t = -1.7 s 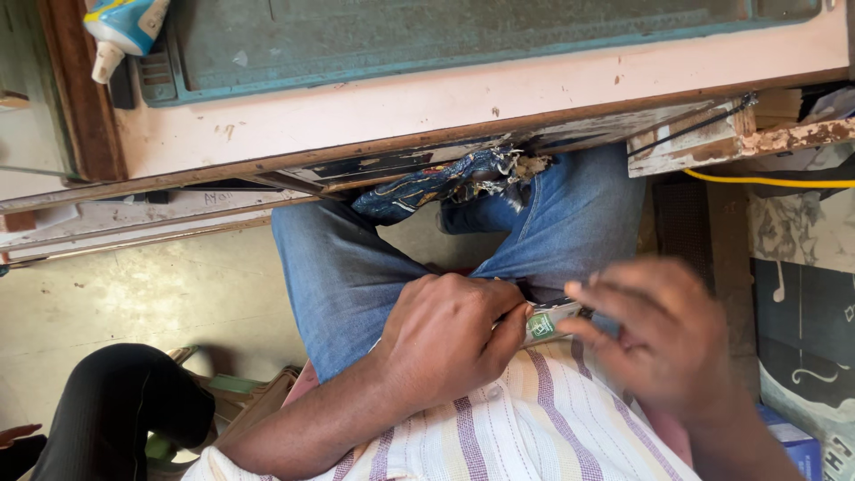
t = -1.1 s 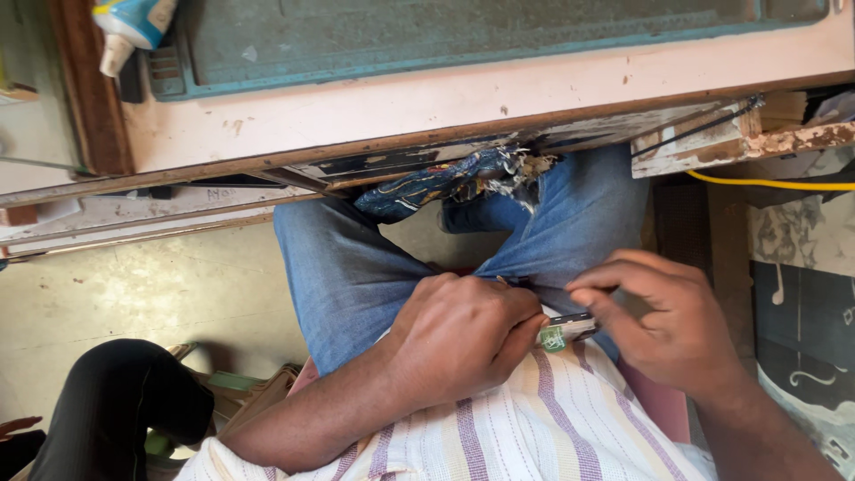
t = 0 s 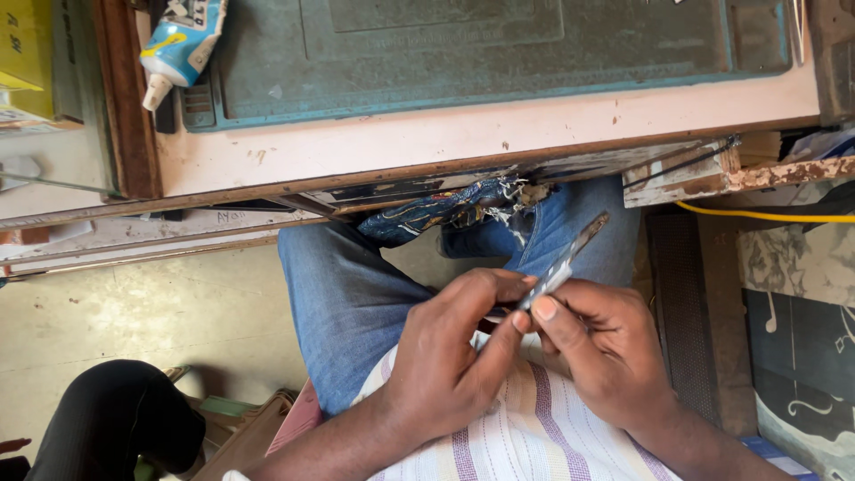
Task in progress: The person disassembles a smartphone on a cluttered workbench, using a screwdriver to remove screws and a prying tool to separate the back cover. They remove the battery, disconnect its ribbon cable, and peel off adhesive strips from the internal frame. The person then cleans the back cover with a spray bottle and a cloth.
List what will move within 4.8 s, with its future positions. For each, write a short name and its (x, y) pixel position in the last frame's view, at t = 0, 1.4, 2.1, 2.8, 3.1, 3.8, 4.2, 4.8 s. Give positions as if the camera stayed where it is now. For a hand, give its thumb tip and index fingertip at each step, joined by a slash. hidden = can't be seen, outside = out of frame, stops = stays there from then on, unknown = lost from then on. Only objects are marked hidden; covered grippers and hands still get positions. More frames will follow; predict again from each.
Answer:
smartphone chassis with exposed internals: (550, 278) (505, 202) outside outside outside outside outside outside
white phone battery with yellow edges: (554, 281) hidden outside outside outside outside outside outside
left hand: (519, 317)/(521, 289) (581, 280)/(543, 165) (593, 87)/outside (528, 85)/outside (542, 100)/outside outside outside outside
right hand: (540, 306)/(523, 321) (495, 351)/(532, 288) (502, 128)/(520, 121) (521, 91)/(527, 97) (531, 97)/(536, 103) outside outside outside

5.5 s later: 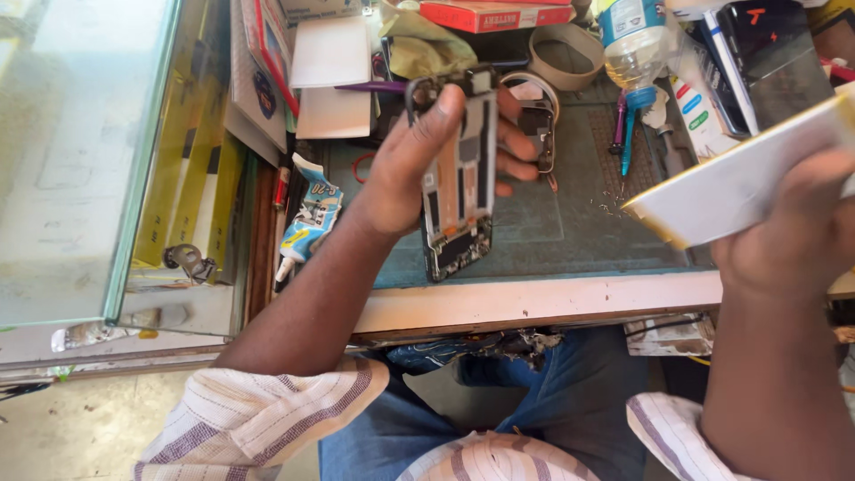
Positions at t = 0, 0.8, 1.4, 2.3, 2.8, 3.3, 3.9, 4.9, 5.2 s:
smartphone chassis with exposed internals: (458, 176) (455, 227) (480, 233) (464, 225) stops
white phone battery with yellow edges: (748, 174) (709, 229) (706, 262) (583, 266) (610, 244) (582, 96) (519, 112) (506, 121) (506, 121)
phone back cover with copper patch: (524, 134) (524, 134) (524, 134) (524, 134) (524, 134) (524, 134) (469, 135) (457, 134) (457, 134)
left hand: (446, 98)/(517, 109) (502, 225)/(498, 193) (514, 229)/(540, 189) (570, 269)/(530, 272) (556, 275)/(546, 246) (501, 284)/(488, 287) (504, 285)/(487, 286) (420, 261)/(399, 199) (408, 268)/(404, 188)
right hand: (828, 172)/(773, 144) (719, 231)/(719, 199) (693, 261)/(711, 245) (595, 282)/(583, 257) (618, 255)/(617, 240) (602, 94)/(599, 68) (532, 106)/(544, 90) (537, 200)/(512, 157) (524, 260)/(509, 167)

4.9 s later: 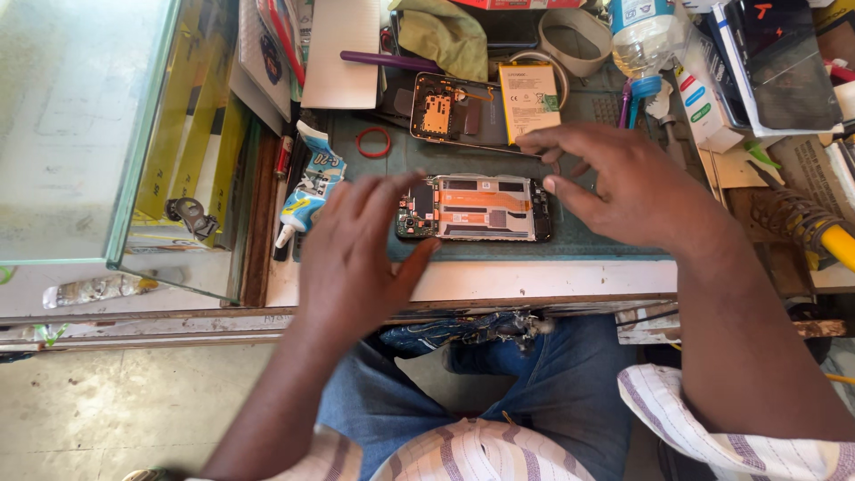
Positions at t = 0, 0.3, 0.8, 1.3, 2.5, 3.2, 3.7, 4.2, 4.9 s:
smartphone chassis with exposed internals: (474, 208) (473, 205) (498, 202) (489, 211) stops
left hand: (428, 242)/(412, 176) (415, 249)/(416, 166) (428, 223)/(452, 141) (434, 250)/(431, 169) (339, 292)/(287, 246) (322, 234)/(300, 208) (351, 248)/(293, 211) (440, 233)/(422, 215) (410, 220)/(403, 207)
right hand: (550, 187)/(528, 141) (532, 248)/(522, 152) (542, 255)/(559, 161) (541, 248)/(554, 180) (532, 239)/(537, 192) (526, 246)/(536, 200) (574, 199)/(573, 183) (541, 164)/(559, 156) (554, 158)/(558, 142)

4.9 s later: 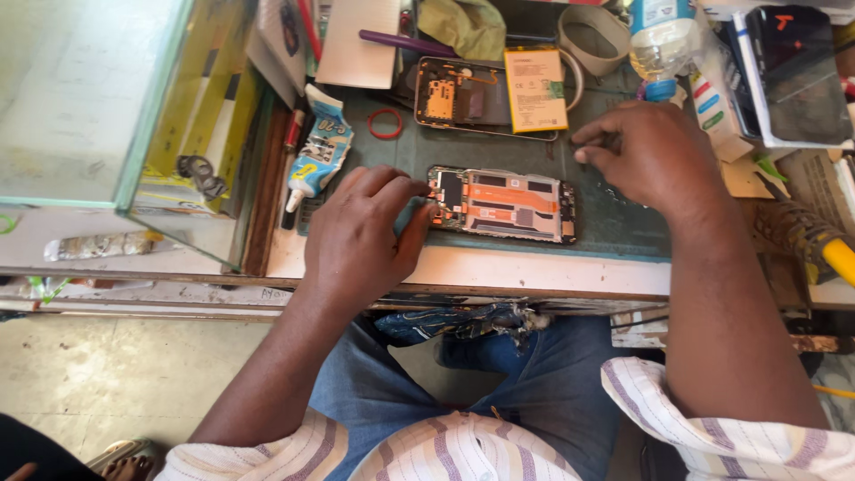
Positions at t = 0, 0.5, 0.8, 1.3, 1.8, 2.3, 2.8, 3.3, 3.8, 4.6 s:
small thin metal blade: hidden hidden hidden hidden hidden hidden hidden (596, 176) (574, 164) hidden
left hand: (427, 206)/(420, 192) (450, 235)/(432, 167) (448, 242)/(436, 164) (451, 240)/(435, 164) (454, 240)/(439, 170) stops
right hand: (573, 157)/(579, 141) (595, 156)/(598, 149) (594, 156)/(597, 146) (592, 163)/(597, 152) (590, 171)/(597, 159) (587, 171)/(594, 163) (590, 171)/(597, 168) (589, 172)/(597, 168) (583, 168)/(590, 158) (571, 162)/(571, 151)

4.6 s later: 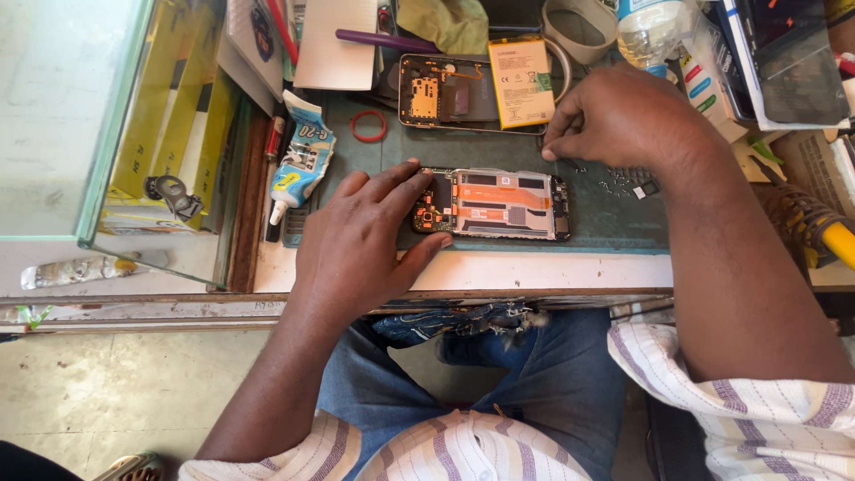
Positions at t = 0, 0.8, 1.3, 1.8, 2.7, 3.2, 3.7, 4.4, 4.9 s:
left hand: (440, 240)/(424, 171) (444, 240)/(423, 172) (441, 239)/(420, 173) (442, 238)/(421, 173) (439, 239)/(423, 172) (439, 238)/(421, 171) (441, 236)/(420, 171) (441, 235)/(422, 170) (428, 233)/(421, 142)
right hand: (557, 152)/(556, 141) (559, 162)/(557, 149) (581, 141)/(582, 129) (630, 134)/(634, 116) (630, 158)/(628, 153) (640, 154)/(644, 151) (635, 134)/(635, 127) (632, 154)/(633, 143) (595, 183)/(585, 170)

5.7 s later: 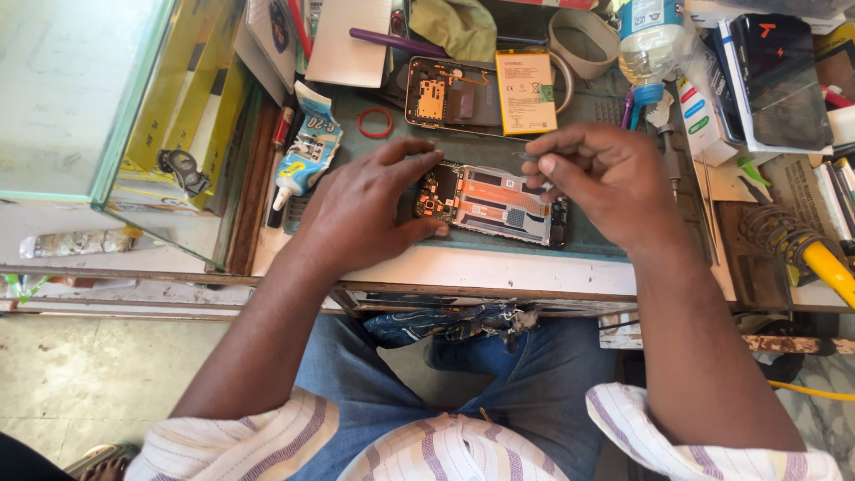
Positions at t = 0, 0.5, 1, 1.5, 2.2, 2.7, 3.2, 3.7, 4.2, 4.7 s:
smartphone chassis with exposed internals: (490, 204) (486, 205) (489, 210) (476, 208) (465, 214) (466, 216) (477, 208) stops
small thin metal blade: (525, 159) (541, 162) (535, 164) (496, 170) (441, 178) hidden hidden hidden hidden hidden
left hand: (440, 229)/(437, 151) (435, 233)/(441, 155) (428, 237)/(439, 157) (433, 245)/(436, 163) (434, 249)/(434, 162) (436, 248)/(434, 163) (434, 246)/(436, 191) (445, 244)/(441, 193) (448, 227)/(444, 207) (442, 219)/(441, 206)
right hand: (543, 163)/(533, 149) (551, 162)/(555, 153) (543, 170)/(547, 153) (491, 207)/(495, 191) (448, 197)/(457, 199) (461, 208)/(453, 203) (506, 195)/(488, 191) (645, 135)/(643, 120) (537, 172)/(542, 159) (526, 165)/(524, 152)

